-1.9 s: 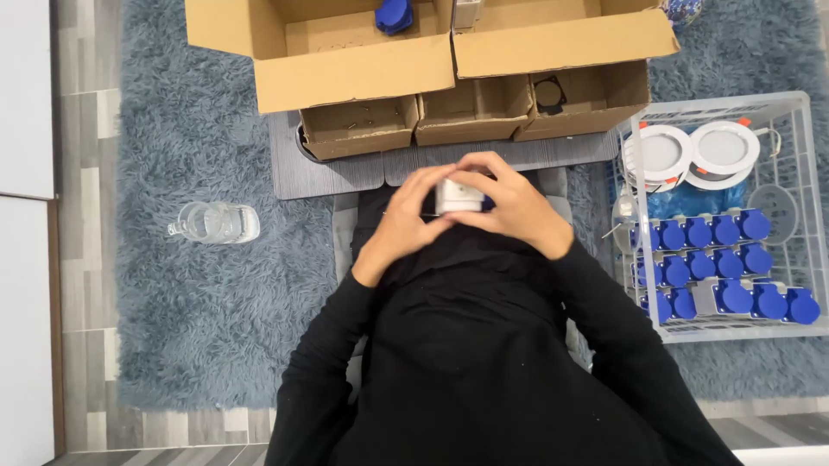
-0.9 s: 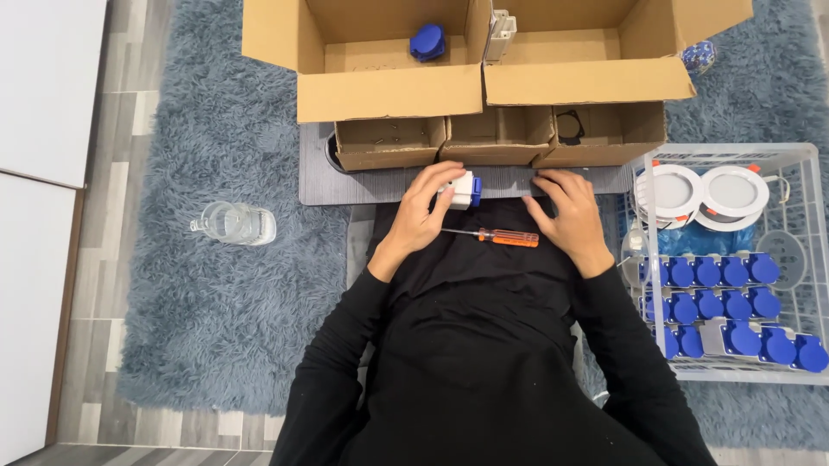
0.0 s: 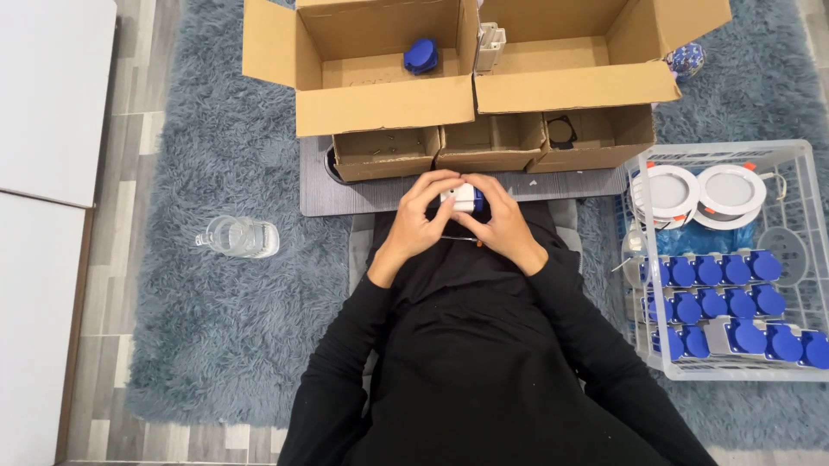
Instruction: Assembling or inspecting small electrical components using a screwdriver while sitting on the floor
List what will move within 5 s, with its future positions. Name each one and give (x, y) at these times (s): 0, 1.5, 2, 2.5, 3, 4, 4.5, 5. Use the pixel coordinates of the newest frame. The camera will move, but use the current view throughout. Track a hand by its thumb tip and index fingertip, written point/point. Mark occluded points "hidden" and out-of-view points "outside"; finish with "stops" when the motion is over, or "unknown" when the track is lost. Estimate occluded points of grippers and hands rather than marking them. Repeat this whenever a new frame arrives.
orange-handled screwdriver: (474, 241) (474, 241) (474, 241) (474, 241) (498, 235) (550, 217) (551, 219) (546, 225)
small translucent round cap: hidden (451, 192) (486, 139) stops
left hand: (453, 198)/(463, 182) (456, 197)/(457, 184) (495, 148)/(475, 148) (474, 211)/(469, 193) (476, 210)/(466, 192) (478, 210)/(468, 190) (477, 210)/(468, 191) (474, 212)/(473, 176)
right hand: (452, 213)/(464, 177) (455, 214)/(465, 177) (453, 215)/(465, 177) (478, 228)/(488, 197) (518, 250)/(516, 234) (614, 217)/(605, 211) (591, 229)/(590, 214) (593, 216)/(581, 216)

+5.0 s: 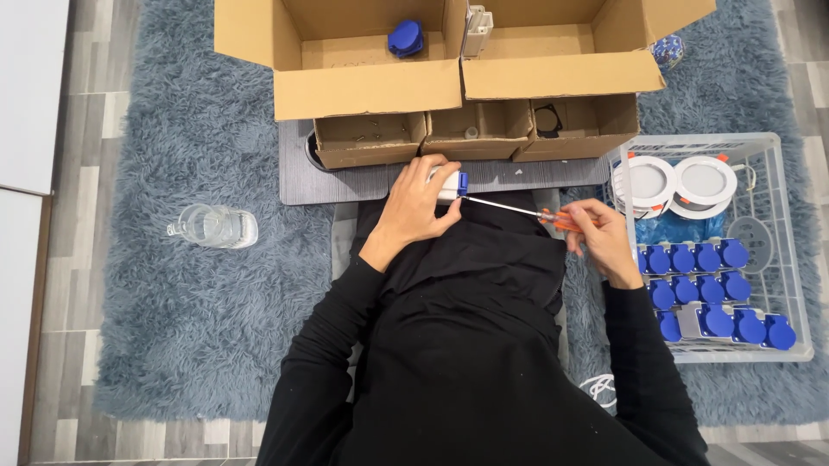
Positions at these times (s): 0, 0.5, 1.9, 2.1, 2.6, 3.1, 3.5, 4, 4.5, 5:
right hand: (576, 206)/(564, 206) (582, 197)/(565, 198) (576, 205)/(578, 190) (578, 200)/(570, 189) (574, 211)/(577, 193) (581, 206)/(582, 195) (584, 191)/(570, 194) (579, 204)/(574, 193) (580, 204)/(578, 189) (582, 208)/(585, 192)

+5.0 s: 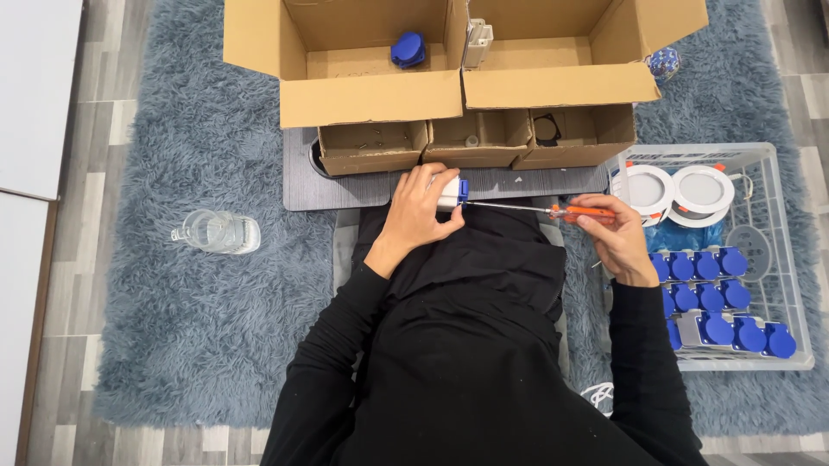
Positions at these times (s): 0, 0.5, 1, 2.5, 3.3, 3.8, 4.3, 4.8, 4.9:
left hand: (461, 206)/(457, 169) (462, 205)/(457, 169) (462, 207)/(456, 172) (444, 184)/(441, 166) (447, 212)/(461, 193) (464, 211)/(458, 199) stops
right hand: (581, 218)/(584, 202) (584, 212)/(583, 195) (582, 205)/(576, 195) (599, 217)/(596, 207) (598, 208)/(587, 199) (593, 212)/(582, 205) stops

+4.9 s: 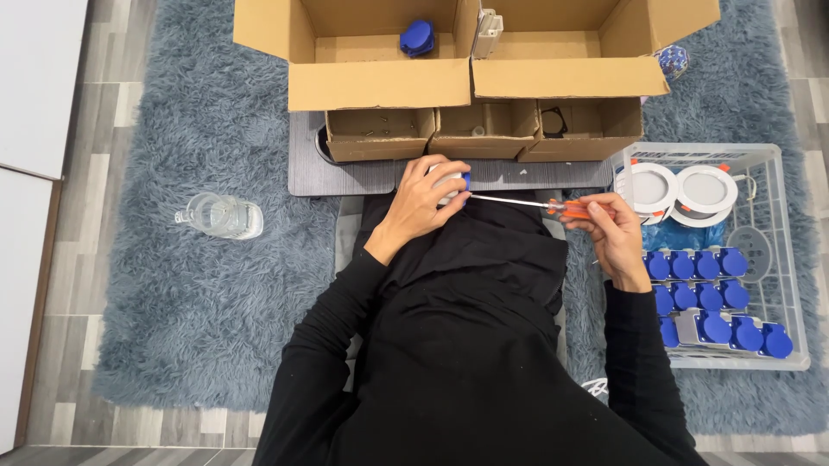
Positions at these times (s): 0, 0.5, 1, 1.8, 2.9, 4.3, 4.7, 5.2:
orange-handled screwdriver: (544, 205) (541, 208) (538, 208) (538, 205) (539, 207) (550, 203) (558, 201) (555, 191)
small metal screw: hidden hidden hidden hidden hidden (476, 188) (415, 129) hidden
left hand: (468, 192)/(462, 189) (466, 191)/(466, 183) (464, 193)/(467, 182) (456, 201)/(466, 182) (460, 200)/(464, 181) (465, 188)/(472, 183) (410, 130)/(410, 133) (470, 199)/(462, 157)
right hand: (595, 203)/(584, 198) (572, 222)/(576, 204) (575, 212)/(575, 199) (568, 219)/(574, 199) (578, 210)/(571, 202) (589, 213)/(591, 206) (600, 212)/(599, 205) (605, 207)/(601, 190)

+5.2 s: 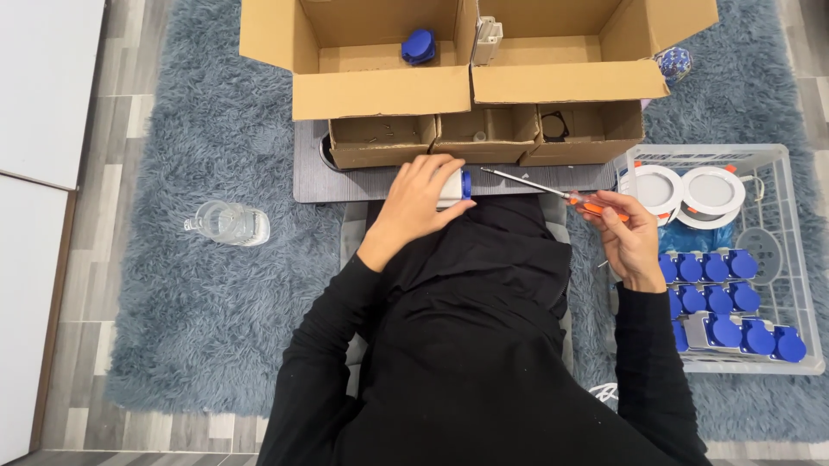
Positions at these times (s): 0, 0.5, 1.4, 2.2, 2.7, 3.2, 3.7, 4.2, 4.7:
orange-handled screwdriver: (557, 193) (553, 199) (548, 206) (543, 204) (542, 206) (541, 206) (541, 207) (541, 207) (548, 207)
left hand: (471, 202)/(462, 161) (472, 203)/(471, 170) (472, 198)/(470, 186) stops
right hand: (607, 208)/(602, 191) (609, 205)/(600, 195) (604, 209)/(593, 201) (578, 216)/(578, 198) (579, 206)/(573, 197) (585, 197)/(568, 198) (586, 198)/(570, 198) (583, 204)/(569, 201) (590, 208)/(580, 201)

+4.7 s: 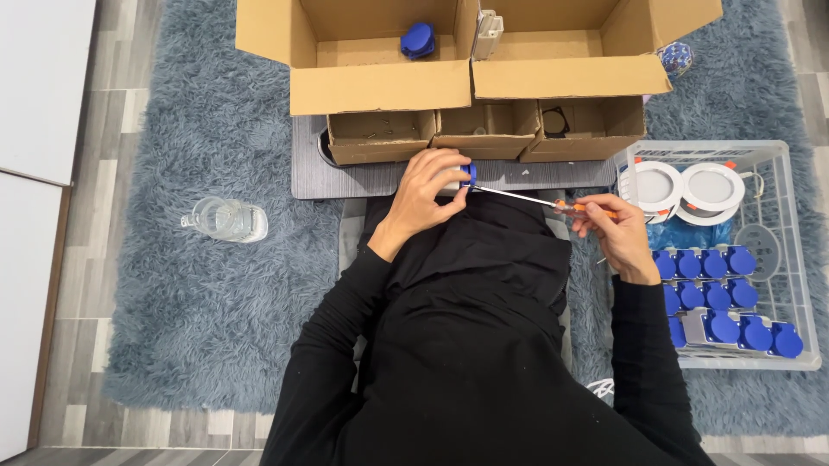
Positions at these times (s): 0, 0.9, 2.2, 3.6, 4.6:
small metal screw: (471, 188) (409, 127) hidden hidden hidden
left hand: (466, 187)/(470, 178) (408, 131)/(408, 133) (469, 201)/(463, 187) (465, 196)/(464, 187) (458, 195)/(463, 189)
right hand: (590, 204)/(580, 198) (613, 200)/(596, 195) (607, 200)/(594, 193) (583, 206)/(577, 197) (573, 200)/(563, 196)

